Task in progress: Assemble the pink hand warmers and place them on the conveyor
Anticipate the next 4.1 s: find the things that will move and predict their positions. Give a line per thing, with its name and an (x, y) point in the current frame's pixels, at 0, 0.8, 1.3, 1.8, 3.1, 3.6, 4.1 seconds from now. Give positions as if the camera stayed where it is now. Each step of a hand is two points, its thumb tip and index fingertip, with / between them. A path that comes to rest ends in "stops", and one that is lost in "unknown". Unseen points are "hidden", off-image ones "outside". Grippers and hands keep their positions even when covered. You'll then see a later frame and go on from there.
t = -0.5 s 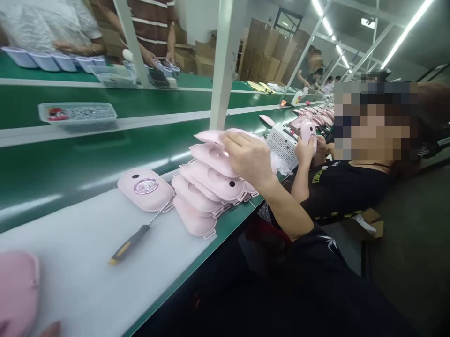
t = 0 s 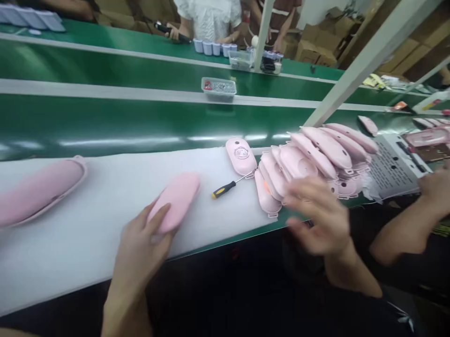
pink hand warmer: (188, 208) (202, 236) (203, 241) (205, 242) (230, 261) (232, 261) (210, 239)
right hand: (279, 214)/(271, 191) (218, 228)/(204, 206) (216, 241)/(197, 220) (215, 243)/(199, 220) (223, 227)/(204, 228) (232, 226)/(211, 238) (211, 270)/(206, 223)

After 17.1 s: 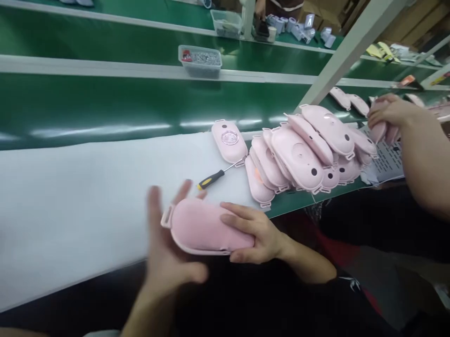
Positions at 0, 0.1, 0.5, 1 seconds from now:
right hand: (222, 275)/(213, 221) (220, 260)/(212, 217) (217, 223)/(200, 217) (217, 225)/(193, 211)

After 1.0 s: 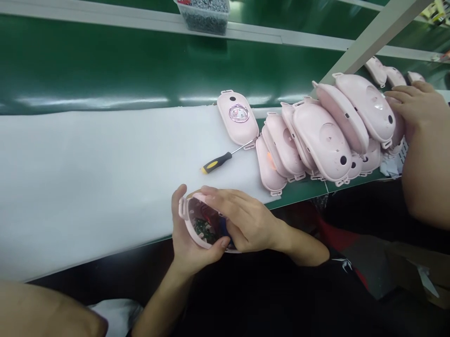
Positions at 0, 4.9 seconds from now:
pink hand warmer: (210, 221) (197, 213)
black and yellow screwdriver: (226, 157) (285, 231)
left hand: (229, 234)/(185, 186) (194, 210)/(173, 173)
right hand: (226, 215)/(198, 201) (277, 321)/(253, 252)

